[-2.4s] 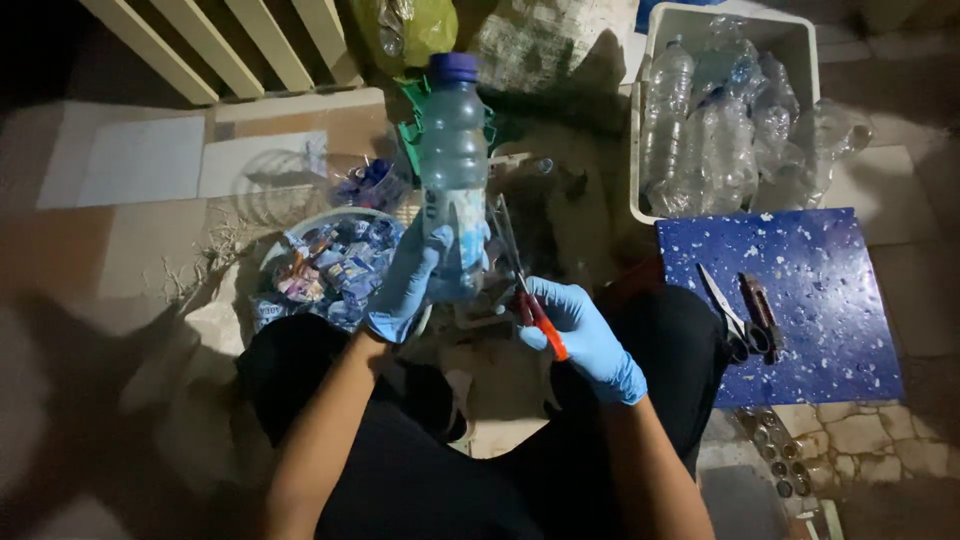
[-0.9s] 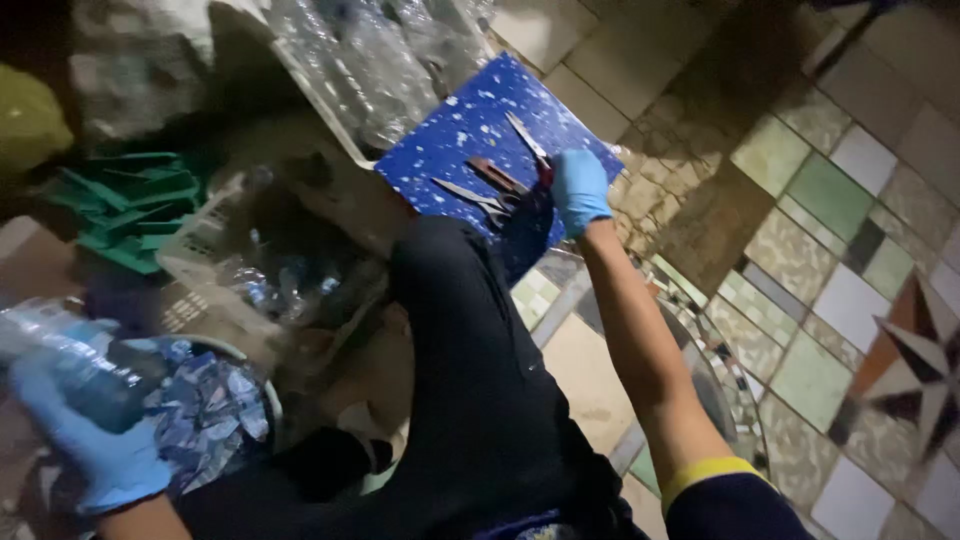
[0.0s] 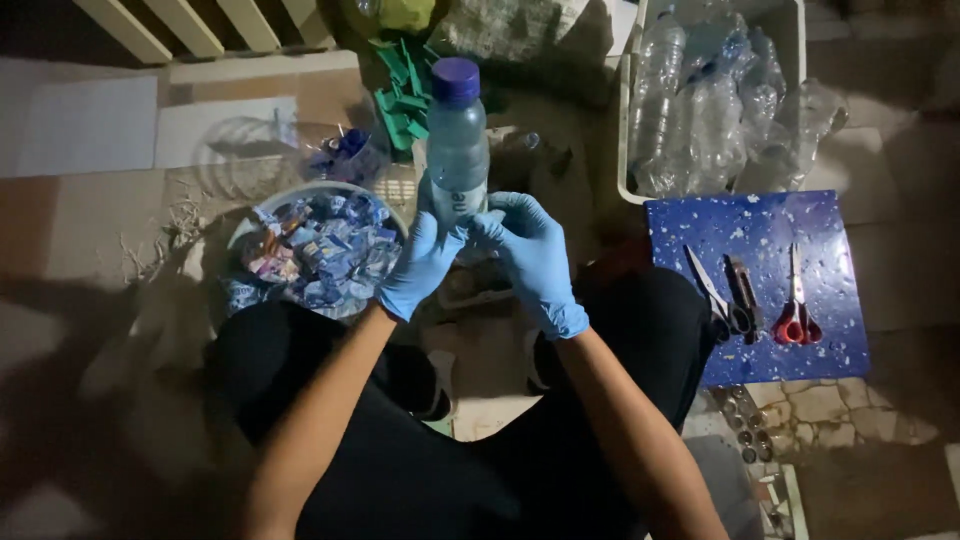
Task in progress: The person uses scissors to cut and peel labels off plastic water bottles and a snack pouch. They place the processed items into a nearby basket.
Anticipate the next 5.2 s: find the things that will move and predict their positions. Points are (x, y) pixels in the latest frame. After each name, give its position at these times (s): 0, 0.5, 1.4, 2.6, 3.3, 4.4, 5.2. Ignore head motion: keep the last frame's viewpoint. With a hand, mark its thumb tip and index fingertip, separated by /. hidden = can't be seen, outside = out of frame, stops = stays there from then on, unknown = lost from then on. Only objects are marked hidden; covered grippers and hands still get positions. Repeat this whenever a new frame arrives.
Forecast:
blue-tinted plastic bottle: (458, 158) (451, 169) (449, 173) (473, 169) (455, 155) (376, 153) (303, 161)
purple bottle cap: (454, 78) (441, 80) (451, 99) (497, 95) (469, 77) (345, 70) hidden
white and blue bottle label: (459, 201) (457, 208) (467, 219) (476, 210) (480, 202) (475, 192) hidden
left hand: (471, 226)/(449, 170) (470, 238)/(463, 187) (467, 235)/(458, 184) (476, 237)/(458, 181) (468, 223)/(451, 181) (380, 181)/(397, 166) (330, 168)/(294, 135)
right hand: (468, 213)/(486, 201) (490, 210)/(492, 218) (486, 214)/(490, 216) (482, 217)/(489, 214) (481, 220)/(483, 212) (484, 209)/(494, 200) (344, 259)/(339, 248)

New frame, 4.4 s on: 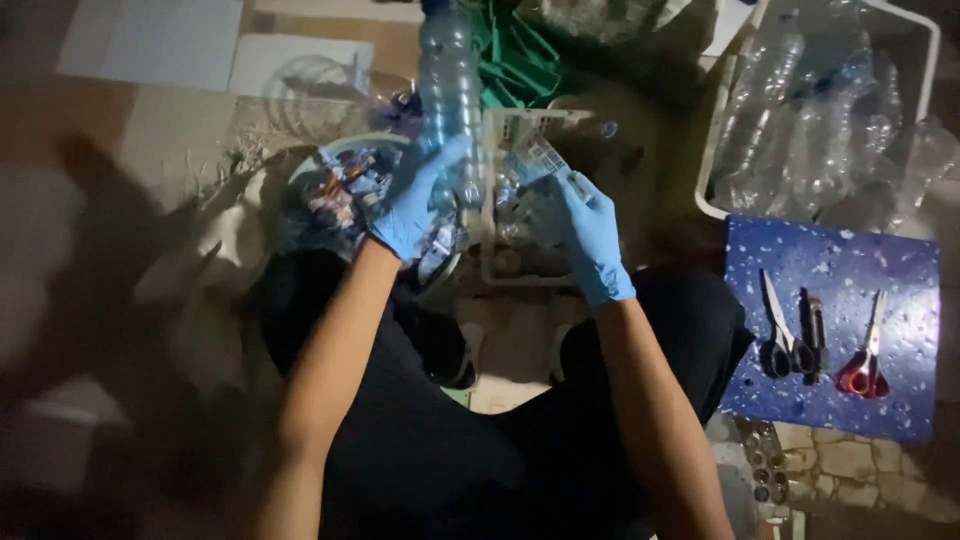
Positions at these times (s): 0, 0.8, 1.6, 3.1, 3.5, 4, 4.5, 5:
blue-tinted plastic bottle: (451, 102) (363, 99) (456, 86) (490, 179) (442, 177) (428, 156) (409, 98) (509, 29)
purple bottle cap: (438, 4) hidden (493, 9) (529, 83) hidden hidden hidden hidden
left hand: (451, 133)/(470, 120) (404, 110)/(372, 68) (467, 161)/(438, 97) (489, 226)/(516, 199) (471, 196)/(468, 194) (467, 172)/(474, 176) (471, 117)/(457, 121) (503, 93)/(504, 83)
right hand: (550, 182)/(560, 174) (389, 209)/(386, 197) (528, 50)/(533, 86) (534, 79)/(522, 72) outside outside (472, 86)/(482, 88) (531, 111)/(542, 86)

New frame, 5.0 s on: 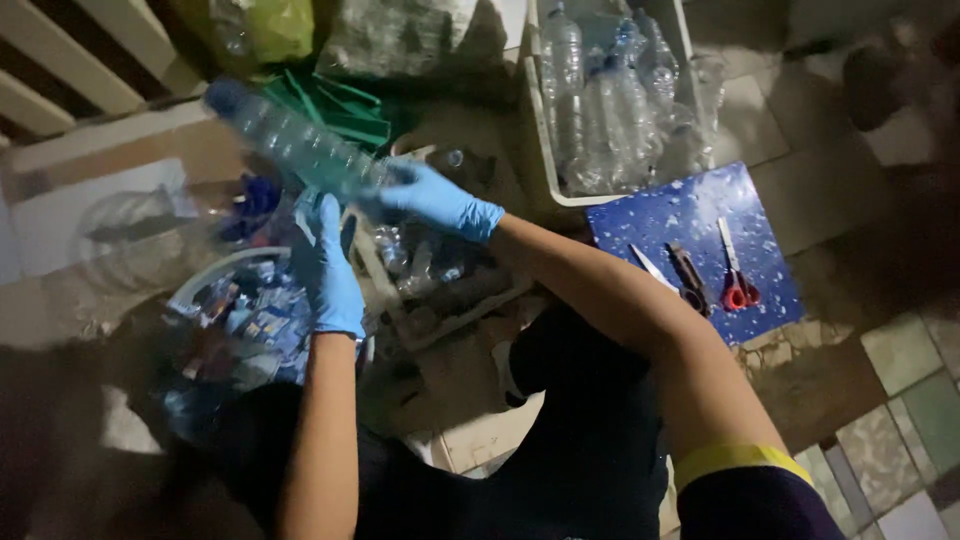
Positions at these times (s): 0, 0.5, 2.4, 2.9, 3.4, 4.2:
blue-tinted plastic bottle: (303, 145) (643, 44) hidden (637, 111) stops
black-handled scissors: (667, 282) (667, 282) (667, 282) (667, 282) (636, 272) (487, 182)
large clear Aqua bottle: hidden hidden (409, 248) (365, 206) (349, 153) (227, 144)
blue Aqua label: hidden hidden (414, 241) (370, 193) (349, 130) (206, 108)
left hand: (326, 207)/(325, 190) (351, 217)/(362, 209) (417, 258)/(408, 262) (367, 222)/(352, 212) (318, 193)/(289, 179) (234, 202)/(208, 168)
right hand: (366, 201)/(367, 170) (624, 67)/(658, 70) (586, 69)/(598, 77) (685, 202)/(688, 203) (631, 302)/(651, 283) (475, 248)/(462, 165)

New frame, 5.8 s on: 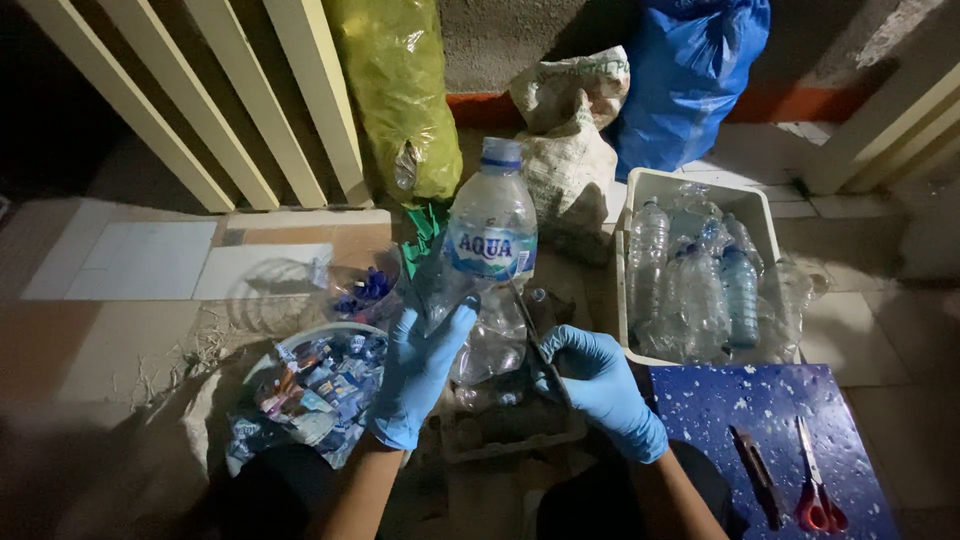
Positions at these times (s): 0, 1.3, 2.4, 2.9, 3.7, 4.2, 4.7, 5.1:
black-handled scissors: (537, 342) (537, 335) (540, 332) (546, 332) (545, 327) (544, 321) (544, 313) (547, 312)
large clear Aqua bottle: (487, 267) (493, 273) (504, 279) (510, 282) stops
blue Aqua label: (492, 251) (499, 256) (510, 263) (518, 263) stops
left hand: (471, 324)/(468, 302) (490, 311)/(477, 281) (502, 312)/(493, 284) (508, 312)/(496, 283) (509, 314)/(499, 289) (500, 321)/(491, 299) (512, 312)/(497, 286) (498, 323)/(488, 299)

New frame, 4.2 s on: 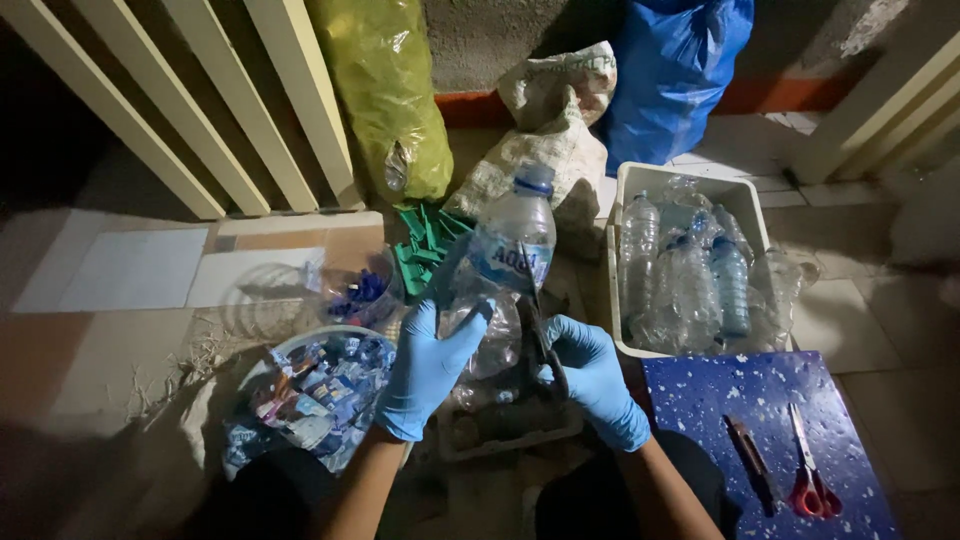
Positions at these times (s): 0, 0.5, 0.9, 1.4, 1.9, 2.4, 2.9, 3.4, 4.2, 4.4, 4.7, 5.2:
black-handled scissors: (538, 318) (538, 310) (541, 309) (542, 315) (538, 311) (586, 301) (740, 433) (708, 452) stops
large clear Aqua bottle: (501, 280) (503, 280) (506, 277) (506, 285) (509, 283) (501, 272) (468, 263) (470, 284) (471, 288) (452, 315) (437, 339) (429, 348)
blue Aqua label: (511, 258) (512, 256) (513, 255) (515, 263) (516, 262) (506, 258) (490, 235) (489, 242) (472, 294) (458, 302) (436, 325) (452, 345)
left hand: (493, 318)/(484, 296) (504, 309)/(489, 283) (491, 320)/(481, 297) (489, 321)/(477, 298) (515, 303)/(501, 271) (488, 301)/(468, 293) (453, 285)/(444, 255) (446, 294)/(434, 262) (460, 325)/(442, 293) (442, 348)/(420, 304) (443, 360)/(423, 342) (436, 368)/(432, 346)
right hand: (528, 372)/(546, 359) (527, 364)/(545, 356) (525, 370)/(545, 359) (528, 367)/(548, 358) (525, 362)/(544, 354) (565, 350)/(583, 342) (740, 443)/(744, 432) (712, 479)/(720, 481) (544, 292)/(559, 279) (470, 307)/(486, 289) (449, 334)/(458, 329) (450, 349)/(449, 349)

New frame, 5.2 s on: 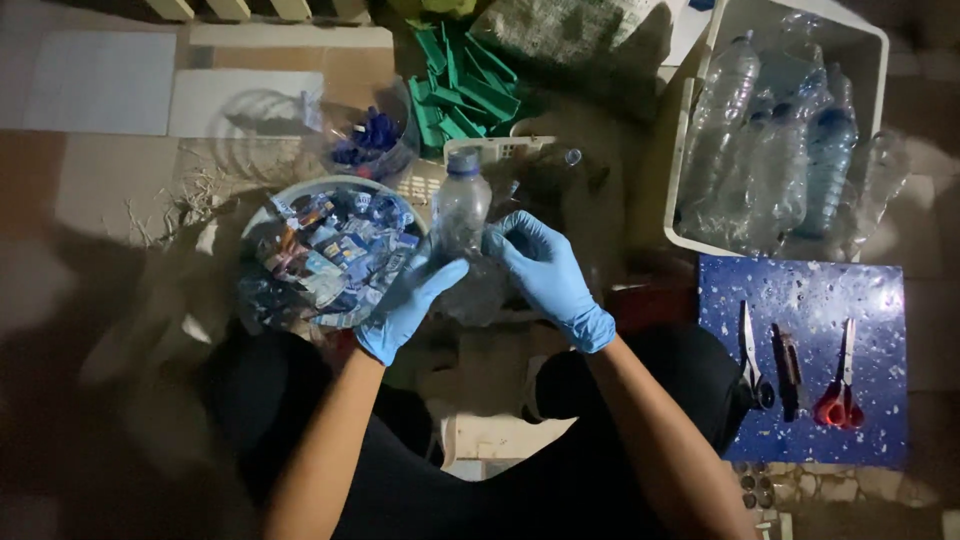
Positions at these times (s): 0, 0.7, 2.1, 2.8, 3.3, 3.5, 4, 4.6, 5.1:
large clear Aqua bottle: (463, 237) (354, 246) (316, 220) (581, 130) (780, 158) (768, 159) hidden hidden hidden
blue Aqua label: (492, 237) (428, 204) hidden hidden hidden hidden hidden hidden hidden
left hand: (473, 264)/(466, 232) (364, 242)/(373, 240) (327, 224)/(324, 202) (523, 183)/(512, 174) (515, 185)/(533, 192) (503, 187)/(519, 192) (517, 251)/(500, 266) (471, 300)/(469, 278) (475, 294)/(469, 271)
right hand: (490, 241)/(489, 241) (445, 223)/(450, 225) (383, 249)/(380, 233) (599, 176)/(599, 166) (742, 194)/(748, 200) (725, 200)/(732, 206) (689, 140)/(704, 144) (652, 160)/(659, 177) (692, 225)/(694, 235)

